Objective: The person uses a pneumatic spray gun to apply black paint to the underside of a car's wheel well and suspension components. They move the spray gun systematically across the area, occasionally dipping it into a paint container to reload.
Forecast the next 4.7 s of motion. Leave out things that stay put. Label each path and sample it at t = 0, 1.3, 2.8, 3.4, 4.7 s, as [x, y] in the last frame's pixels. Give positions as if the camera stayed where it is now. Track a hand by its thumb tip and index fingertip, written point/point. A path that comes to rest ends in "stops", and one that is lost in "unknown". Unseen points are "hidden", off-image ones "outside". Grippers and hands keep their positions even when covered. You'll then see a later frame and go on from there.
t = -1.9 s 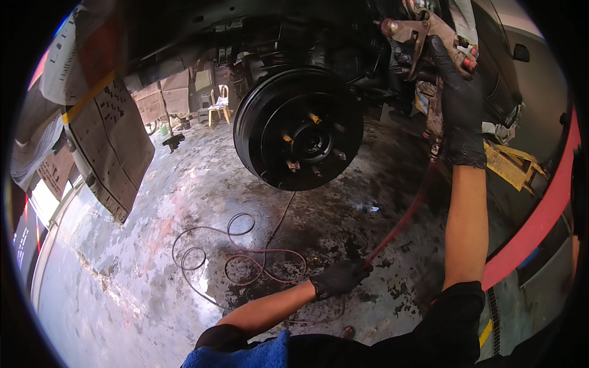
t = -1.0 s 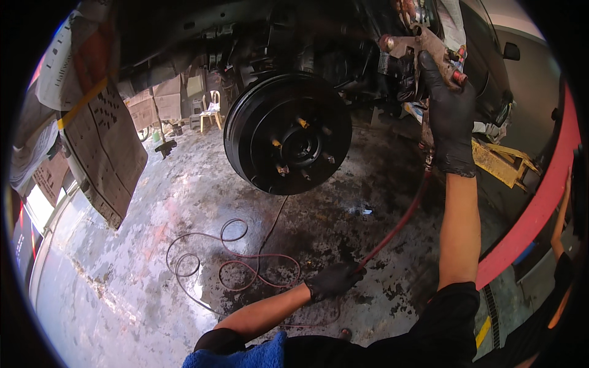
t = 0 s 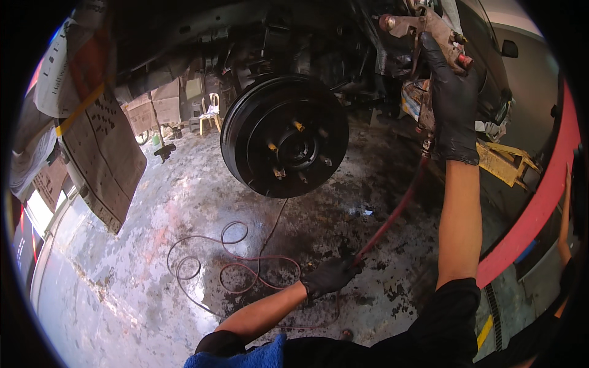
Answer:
metal spray gun with paint cup: [438, 31] [474, 159] [443, 263] [461, 251] [444, 267]
red air hose: [388, 223] [410, 257] [375, 315] [380, 304] [421, 308]
left hand: [357, 272]/[357, 264] [391, 283]/[384, 282] [346, 321]/[345, 318] [352, 311]/[350, 309] [439, 249]/[426, 225]
right hand: [422, 52]/[421, 32] [466, 178]/[465, 162] [430, 287]/[435, 269] [448, 275]/[457, 255] [436, 286]/[443, 266]

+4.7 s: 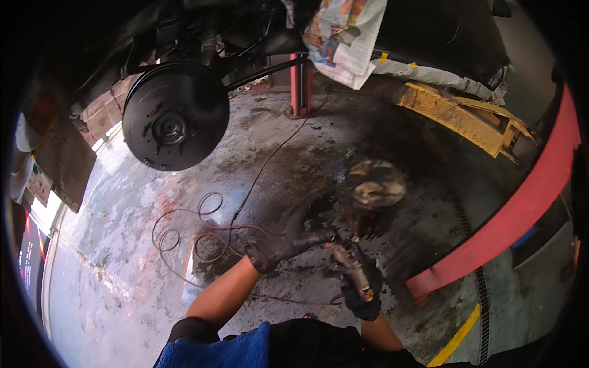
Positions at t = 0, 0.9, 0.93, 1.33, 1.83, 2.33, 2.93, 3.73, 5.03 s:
metal spray gun with paint cup: [352, 258] [307, 220] [305, 218] [282, 197] [291, 181] [306, 155] [330, 115] [303, 74] [309, 143]
red air hose: [308, 303] [296, 267] [294, 265] [272, 244] [254, 233] [294, 213] [278, 170] [256, 158] [295, 180]
left hand: [327, 233]/[326, 198] [331, 199]/[319, 164] [328, 194]/[317, 160] [298, 170]/[286, 140] [307, 158]/[293, 131] [313, 130]/[297, 91] [261, 186]/[263, 173] [259, 193]/[261, 180] [265, 169]/[263, 158]
right hand: [338, 280]/[351, 255] [308, 252]/[311, 226] [307, 247]/[309, 222] [282, 226]/[285, 207] [291, 211]/[293, 193] [302, 183]/[307, 162] [307, 136]/[326, 116] [283, 94]/[302, 79] [300, 155]/[309, 134]

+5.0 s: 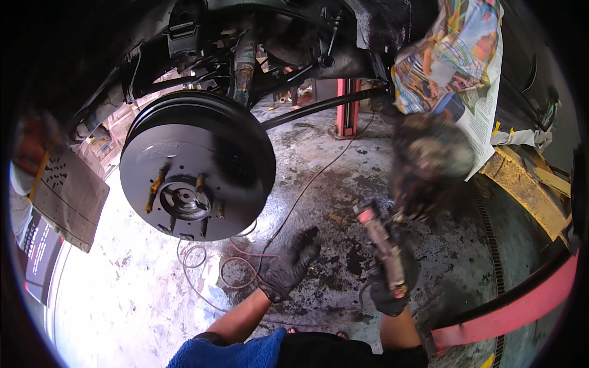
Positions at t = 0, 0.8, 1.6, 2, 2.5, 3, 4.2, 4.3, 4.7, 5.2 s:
metal spray gun with paint cup: [387, 245] [364, 287] [362, 267] [344, 255] [369, 222] [333, 105] [293, 68] [293, 68] [293, 64] [315, 85]
red air hose: [361, 296] [345, 324] [329, 320] [306, 317] [334, 275] [298, 247] [306, 224] [308, 223] [307, 216] [304, 233]
left hand: [317, 249]/[314, 229] [394, 263]/[344, 208] [402, 234]/[371, 162] [382, 217]/[346, 149] [349, 281]/[295, 177] [277, 291]/[273, 277] [239, 313]/[233, 312] [239, 315]/[231, 315] [237, 317]/[228, 318] [267, 289]/[267, 285]
right hand: [371, 260]/[387, 231] [355, 307]/[359, 284] [342, 283]/[344, 264] [335, 277]/[340, 255] [357, 231]/[361, 210] [310, 127]/[327, 108] [282, 84]/[295, 59] [281, 85]/[294, 62] [279, 81]/[292, 68] [300, 105]/[311, 84]

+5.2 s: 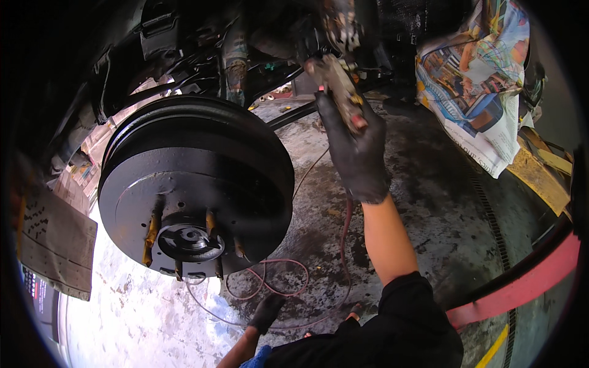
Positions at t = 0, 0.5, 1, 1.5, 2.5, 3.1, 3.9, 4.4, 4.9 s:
metal spray gun with paint cup: [337, 79] [380, 198] [412, 193] [421, 184] [406, 200] [380, 99] [324, 69] [301, 60] [327, 48]
red air hose: [343, 258] [352, 324] [382, 290] [379, 282] [379, 292] [347, 280] [341, 259] [336, 247] [337, 242]
left hand: [284, 303]/[283, 298] [349, 185]/[354, 172] [389, 177]/[390, 166] [403, 173]/[402, 161] [357, 198]/[357, 186] [278, 292]/[269, 288] [252, 317]/[250, 322] stops
right hand: [321, 105]/[330, 79] [370, 218]/[382, 195] [399, 209]/[402, 196] [409, 200]/[414, 186] [396, 212]/[400, 200] [361, 124]/[365, 110] [306, 89]/[314, 78] [288, 83]/[302, 53] [309, 71]/[327, 44]

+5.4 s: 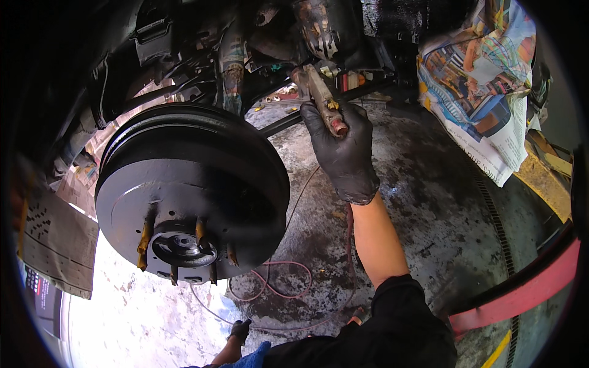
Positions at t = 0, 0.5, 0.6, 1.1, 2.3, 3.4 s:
metal spray gun with paint cup: [317, 86] [345, 76] [346, 79] [343, 70] [363, 236] [363, 246]
red air hose: [351, 262] [347, 250] [346, 251] [371, 247] [340, 300] [349, 277]
left hand: [250, 321]/[247, 326] [249, 322]/[242, 323] [248, 322]/[242, 324] [249, 323]/[245, 326] [314, 260]/[306, 241] [377, 221]/[366, 206]
right hand: [305, 108]/[316, 93] [324, 102]/[340, 75] [324, 105]/[337, 80] [326, 99]/[325, 80] [356, 253]/[366, 236] [355, 257]/[362, 251]

